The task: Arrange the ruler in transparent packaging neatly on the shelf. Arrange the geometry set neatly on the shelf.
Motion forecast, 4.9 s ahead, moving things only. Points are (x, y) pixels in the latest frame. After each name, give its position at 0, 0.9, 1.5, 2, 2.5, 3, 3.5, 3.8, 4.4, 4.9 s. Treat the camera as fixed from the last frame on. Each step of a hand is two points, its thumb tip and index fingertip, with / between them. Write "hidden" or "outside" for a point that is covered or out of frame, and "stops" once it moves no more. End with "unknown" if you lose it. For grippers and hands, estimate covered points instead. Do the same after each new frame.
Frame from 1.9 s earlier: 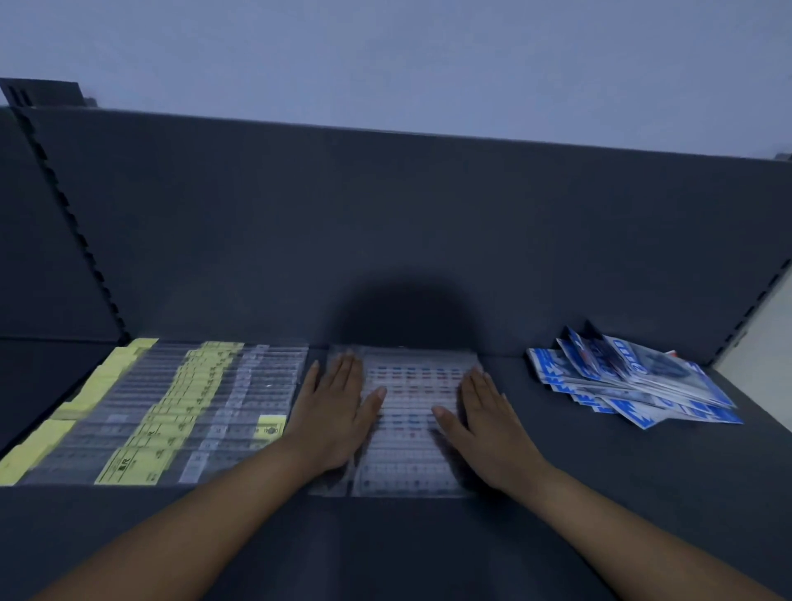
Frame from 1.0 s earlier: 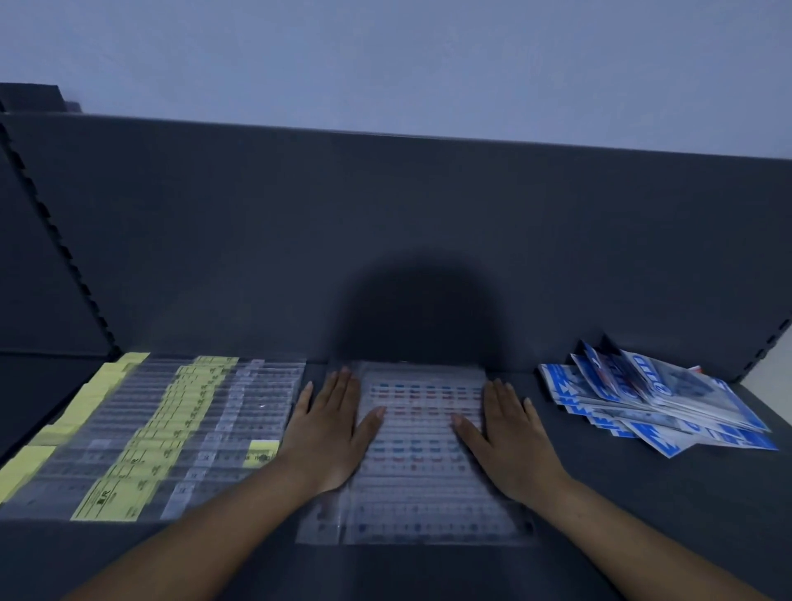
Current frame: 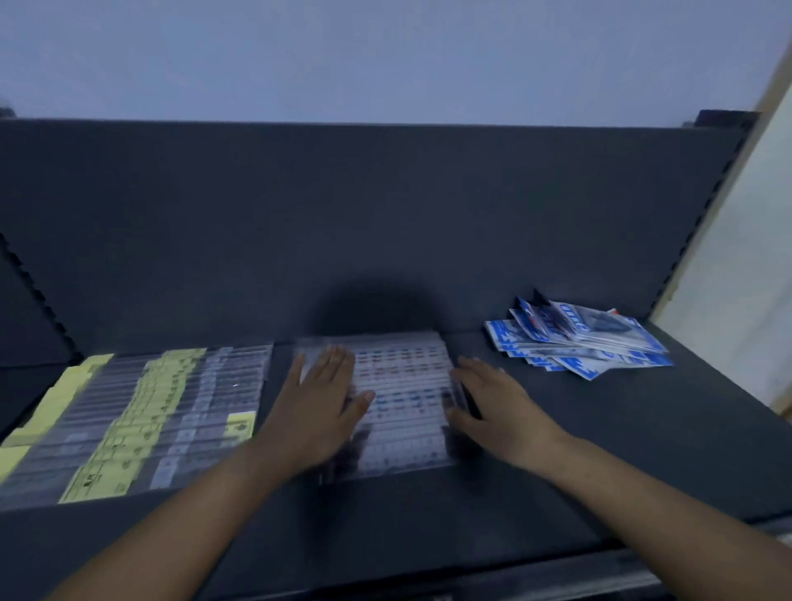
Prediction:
row of rulers in transparent packaging: (390, 404) (345, 408) stops
stack of blue-and-white geometry set packets: (579, 342) (579, 342) (580, 343) (583, 343) (605, 334) (606, 337) (599, 342) (602, 340) (609, 340) (617, 337)
small bunch of geometry set packets: hidden hidden hidden hidden hidden hidden (583, 319) (591, 307) (587, 301) (608, 267)
left hand: (372, 392)/(352, 342) (503, 375)/(467, 331) (542, 362)/(532, 319) (518, 349)/(490, 322) (529, 348)/(541, 331) (527, 345)/(528, 329) (522, 326)/(516, 309) (539, 330)/(535, 306) (553, 332)/(563, 328) (567, 327)/(553, 293)
right hand: (445, 401)/(445, 359) (540, 396)/(528, 349) (604, 365)/(599, 315) (583, 355)/(573, 309) (583, 345)/(591, 350) (610, 369)/(594, 294) (599, 328)/(579, 308) (601, 304)/(582, 300) (599, 302)/(582, 289) (630, 262)/(614, 253)

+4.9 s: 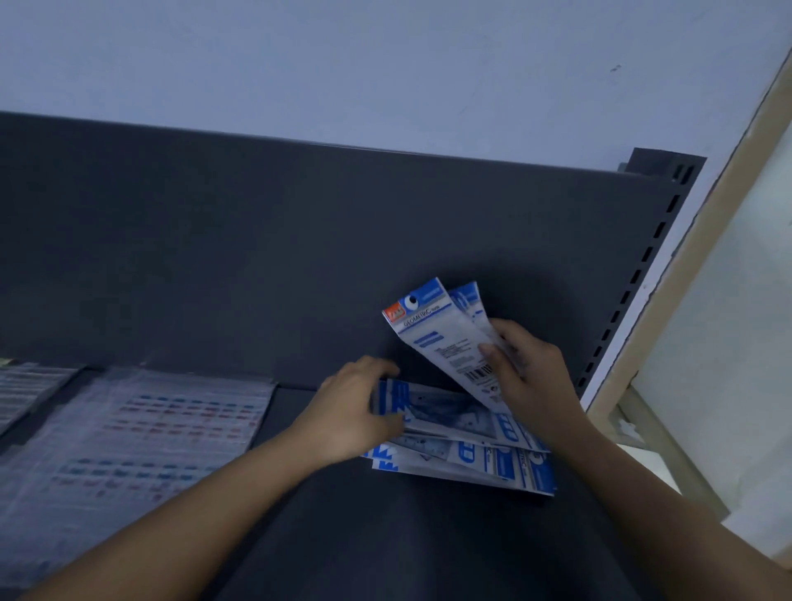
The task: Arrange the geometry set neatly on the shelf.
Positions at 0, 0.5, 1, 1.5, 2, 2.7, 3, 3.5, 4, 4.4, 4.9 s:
stack of blue-and-white geometry set packets: (455, 439) (454, 440) (459, 439) (439, 429) (444, 432) (427, 418) (430, 424) (430, 436) (427, 423) (425, 443) (420, 447)
small bunch of geometry set packets: (453, 342) (475, 328) hidden hidden hidden hidden hidden hidden hidden hidden hidden
left hand: (401, 411)/(404, 361) (393, 373)/(385, 369) (433, 450)/(431, 382) (407, 449)/(427, 376) (438, 476)/(446, 358) (388, 415)/(395, 376) (392, 421)/(384, 353) (403, 460)/(387, 373) (374, 438)/(357, 375) (385, 466)/(379, 394) (380, 467)/(373, 410)
right hand: (480, 341)/(465, 325) (494, 340)/(498, 305) (464, 495)/(461, 408) (462, 448)/(440, 373) (469, 406)/(433, 376) (448, 427)/(446, 376) (446, 441)/(447, 377) (466, 438)/(473, 395) (482, 418)/(503, 367) (515, 368)/(490, 392) (519, 372)/(481, 398)

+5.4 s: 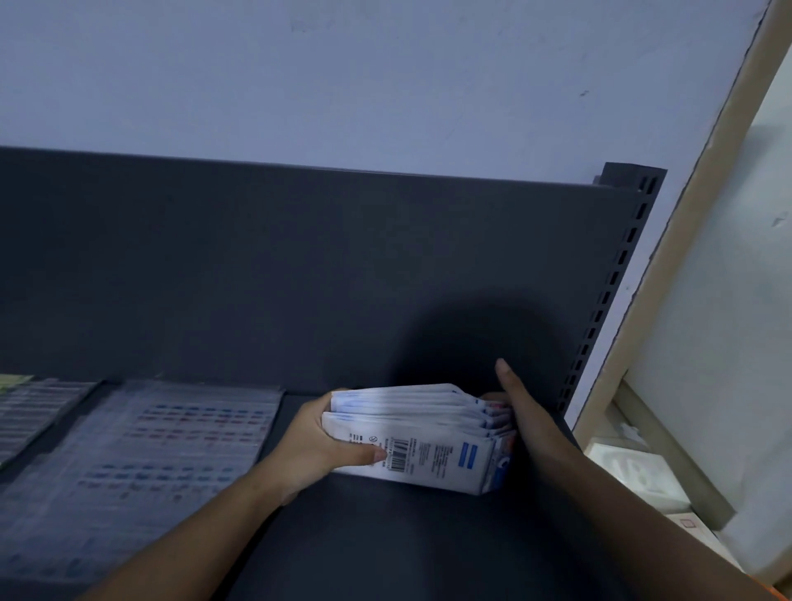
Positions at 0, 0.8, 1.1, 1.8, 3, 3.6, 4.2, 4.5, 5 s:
stack of blue-and-white geometry set packets: (418, 439) (409, 431) (409, 429) (408, 438) (425, 405) (419, 403) (411, 425) (403, 431) (431, 425)
left hand: (381, 466)/(377, 410) (380, 455)/(359, 354) (355, 368)/(362, 360) (356, 464)/(358, 408) (381, 420)/(373, 381) (401, 420)/(385, 375) (387, 452)/(377, 406) (372, 454)/(401, 395) (401, 467)/(399, 398)
right hand: (492, 363)/(462, 402) (420, 462)/(420, 357) (422, 461)/(407, 366) (423, 456)/(403, 391) (451, 423)/(463, 393) (466, 425)/(461, 380) (435, 450)/(431, 378) (428, 451)/(422, 403) (446, 465)/(441, 403)

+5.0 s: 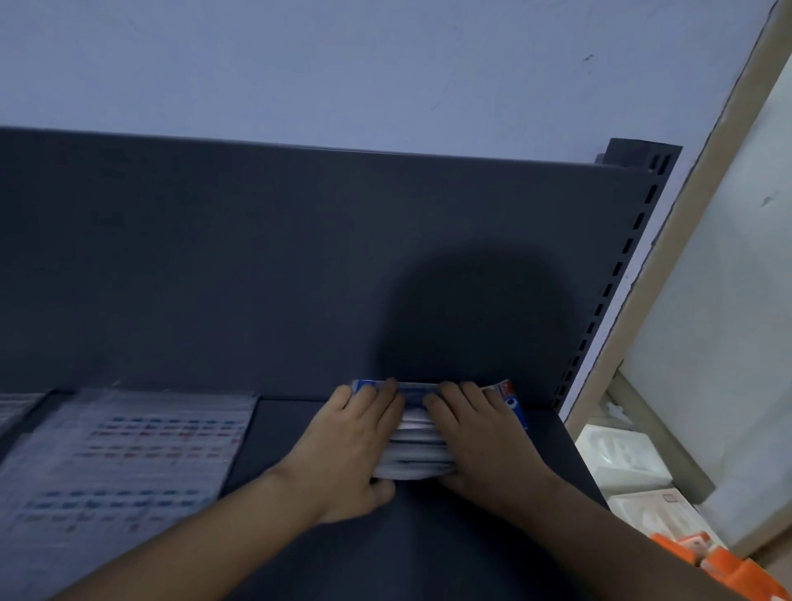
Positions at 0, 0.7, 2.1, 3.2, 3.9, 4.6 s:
stack of blue-and-white geometry set packets: (418, 431) (415, 428) (421, 442) (421, 471) (422, 488) (420, 519)
left hand: (386, 480)/(384, 402) (404, 458)/(410, 382) (387, 459)/(416, 395) (396, 419)/(383, 450) (408, 462)/(394, 395) (399, 473)/(365, 398)
right hand: (435, 474)/(429, 407) (413, 463)/(408, 365) (416, 480)/(407, 401) (423, 430)/(436, 438) (430, 469)/(428, 398) (425, 510)/(424, 413)

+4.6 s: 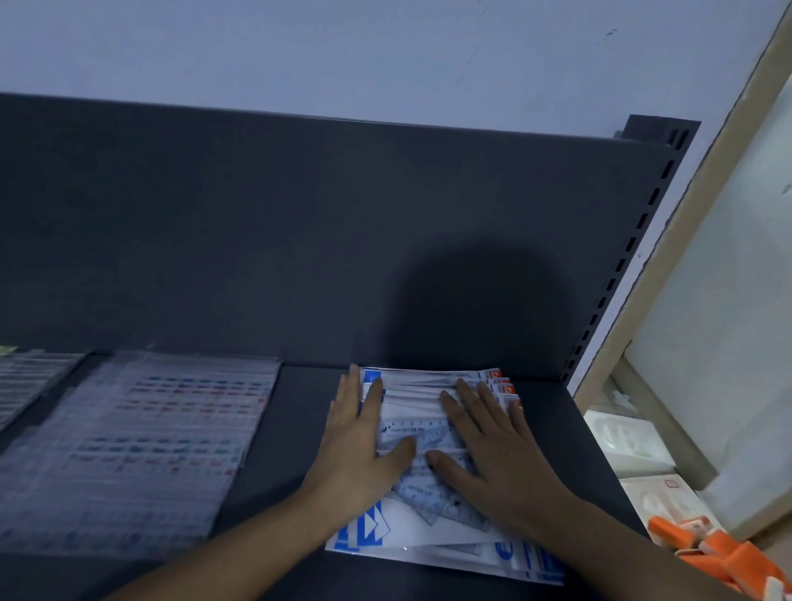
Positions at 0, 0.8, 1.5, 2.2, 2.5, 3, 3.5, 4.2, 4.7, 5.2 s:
left hand: (416, 431)/(384, 363) (393, 376)/(394, 389) (362, 380)/(372, 373) (366, 371)/(371, 375) (360, 371)/(372, 377) (368, 371)/(377, 369) (381, 367)/(383, 377) (364, 371)/(358, 383) (374, 360)/(364, 373) (376, 372)/(360, 377)
right hand: (443, 457)/(440, 378) (468, 379)/(465, 376) (483, 372)/(473, 377) (470, 380)/(465, 382) (469, 375)/(464, 379) (463, 375)/(458, 366) (469, 372)/(462, 369) (472, 381)/(478, 389) (484, 376)/(477, 376) (481, 373)/(470, 368)

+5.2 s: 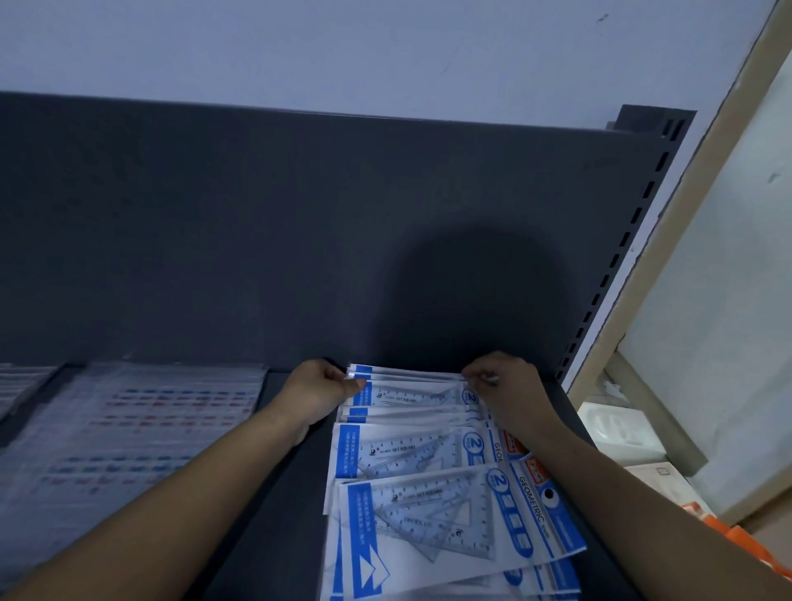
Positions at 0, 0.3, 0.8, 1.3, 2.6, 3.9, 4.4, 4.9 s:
stack of blue-and-white geometry set packets: (441, 477) (439, 480) (442, 480) (442, 480) (440, 486) (438, 488) (439, 494) (438, 498)
left hand: (366, 377)/(350, 383) (399, 432)/(380, 401) (398, 454)/(363, 418) (360, 409)/(357, 399) (354, 381)/(360, 377) (408, 426)/(386, 365) (399, 429)/(395, 366) (404, 426)/(393, 367)
right hand: (474, 374)/(463, 370) (452, 429)/(455, 397) (462, 422)/(471, 409) (466, 419)/(471, 399) (485, 389)/(487, 397) (412, 408)/(417, 361) (409, 427)/(426, 376) (407, 431)/(423, 380)

